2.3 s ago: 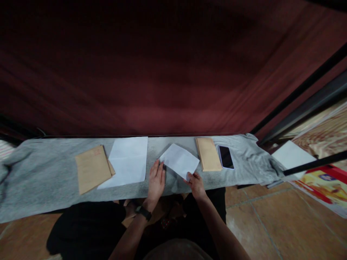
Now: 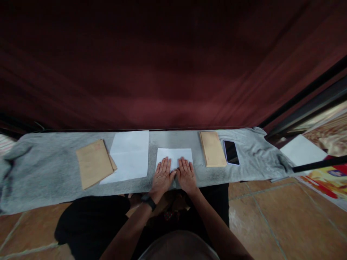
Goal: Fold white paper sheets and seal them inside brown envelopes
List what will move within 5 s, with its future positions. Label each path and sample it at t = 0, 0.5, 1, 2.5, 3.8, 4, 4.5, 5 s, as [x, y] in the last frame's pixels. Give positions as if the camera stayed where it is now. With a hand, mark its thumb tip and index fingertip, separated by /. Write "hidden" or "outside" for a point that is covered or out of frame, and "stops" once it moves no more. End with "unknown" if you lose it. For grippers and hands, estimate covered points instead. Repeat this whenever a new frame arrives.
left hand: [174, 172]/[171, 161] [164, 173]/[160, 163] [174, 162]/[174, 153] [169, 182]/[168, 169] [174, 160]/[174, 151] [173, 159]/[173, 151] [171, 159]/[173, 151] [171, 157]/[166, 149]
right hand: [178, 171]/[179, 160] [189, 172]/[192, 162] [177, 162]/[176, 154] [183, 179]/[185, 168] [178, 169]/[179, 160] [178, 168]/[178, 159] [175, 157]/[174, 149] [180, 159]/[185, 151]

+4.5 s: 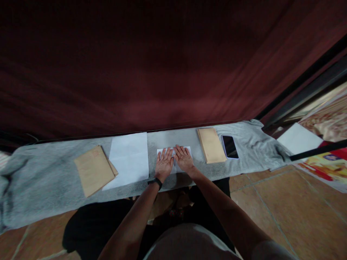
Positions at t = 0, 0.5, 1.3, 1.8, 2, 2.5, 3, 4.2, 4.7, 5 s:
left hand: [171, 159]/[172, 151] [170, 157]/[165, 149] [171, 168]/[167, 158] [169, 174]/[163, 164] [167, 176]/[160, 166] [179, 184]/[179, 170] [180, 186]/[178, 173] [173, 157]/[170, 149] [164, 165]/[159, 156] [163, 167]/[158, 160]
right hand: [175, 156]/[174, 149] [180, 158]/[185, 150] [183, 165]/[186, 155] [185, 169]/[188, 159] [188, 170]/[191, 160] [181, 179]/[179, 168] [188, 179]/[189, 168] [178, 158]/[177, 150] [187, 162]/[189, 152] [190, 167]/[193, 157]

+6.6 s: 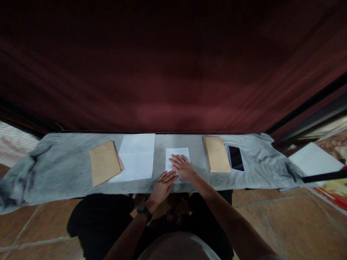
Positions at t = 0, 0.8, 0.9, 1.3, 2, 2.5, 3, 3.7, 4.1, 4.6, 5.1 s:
folded white paper sheet: [178, 164] [178, 165] [178, 165] [178, 165] [178, 165] [178, 165] [178, 171] [179, 169] [179, 167] stops
left hand: [171, 183]/[179, 178] [172, 184]/[179, 177] [171, 184]/[178, 177] [183, 174]/[184, 165] [171, 187]/[173, 176] [166, 184]/[174, 177] [168, 188]/[171, 186] [167, 178]/[167, 180] [167, 172]/[168, 173] [167, 165]/[166, 165] [168, 163]/[166, 164]
right hand: [173, 168]/[170, 161] [182, 181]/[184, 169] [185, 181]/[187, 169] [185, 182]/[188, 170] [187, 186]/[187, 174] [186, 185]/[187, 175] [192, 185]/[189, 184] [189, 181]/[188, 178] [189, 171]/[189, 173] [188, 164]/[191, 166] [187, 163]/[192, 163]

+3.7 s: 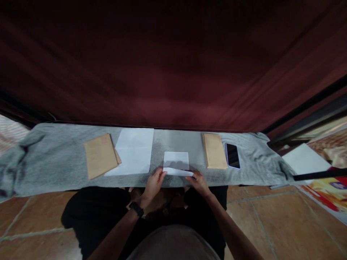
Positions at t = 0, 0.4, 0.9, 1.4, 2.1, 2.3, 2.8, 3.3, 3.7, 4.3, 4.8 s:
left hand: [165, 172]/[165, 175] [165, 167]/[165, 168] [165, 160]/[163, 160] [165, 158]/[163, 159] [165, 158]/[162, 157] [172, 159]/[171, 155] [175, 166]/[173, 156] [176, 166]/[172, 156] [176, 166]/[174, 156] [168, 169]/[165, 159] [175, 176]/[175, 165]
right hand: [187, 176]/[185, 174] [187, 166]/[187, 169] [185, 160]/[188, 162] [185, 158]/[189, 159] [177, 165]/[178, 155] [177, 165]/[178, 155] [181, 166]/[183, 156] [187, 175]/[187, 166] [180, 188]/[178, 176] [178, 180]/[184, 168] [179, 180]/[182, 169]

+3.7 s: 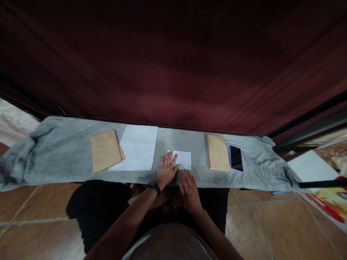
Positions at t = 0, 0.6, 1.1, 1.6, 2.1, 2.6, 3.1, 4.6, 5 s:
left hand: [178, 166]/[176, 155] [170, 168]/[168, 158] [177, 175]/[178, 165] [171, 175]/[168, 164] [175, 167]/[176, 157] [174, 163]/[172, 153] [170, 164]/[167, 155] [173, 160]/[168, 146] [179, 164]/[180, 155]
right hand: [182, 187]/[180, 175] [180, 179]/[186, 167] [181, 179]/[184, 169] [184, 179]/[189, 169] [180, 165]/[179, 157] [182, 162]/[187, 154] [186, 165]/[192, 156] [195, 166]/[196, 163] [194, 168]/[193, 163]

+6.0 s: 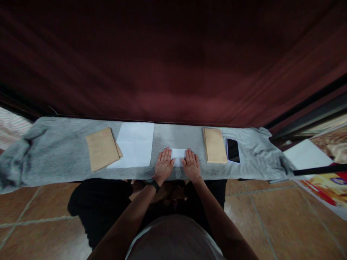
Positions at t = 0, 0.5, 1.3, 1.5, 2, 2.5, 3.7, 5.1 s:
left hand: [173, 160]/[171, 151] [187, 165]/[187, 157] [189, 160]/[191, 151] [185, 164]/[186, 154] [173, 164]/[173, 154] [174, 164]/[174, 154] [180, 168]/[178, 157] [176, 156]/[178, 154]
right hand: [183, 160]/[186, 151] [188, 163]/[189, 154] [189, 171]/[187, 163] [189, 171]/[187, 162] [181, 165]/[180, 157] [183, 162]/[185, 153] [191, 162]/[192, 155] [182, 169]/[178, 162]

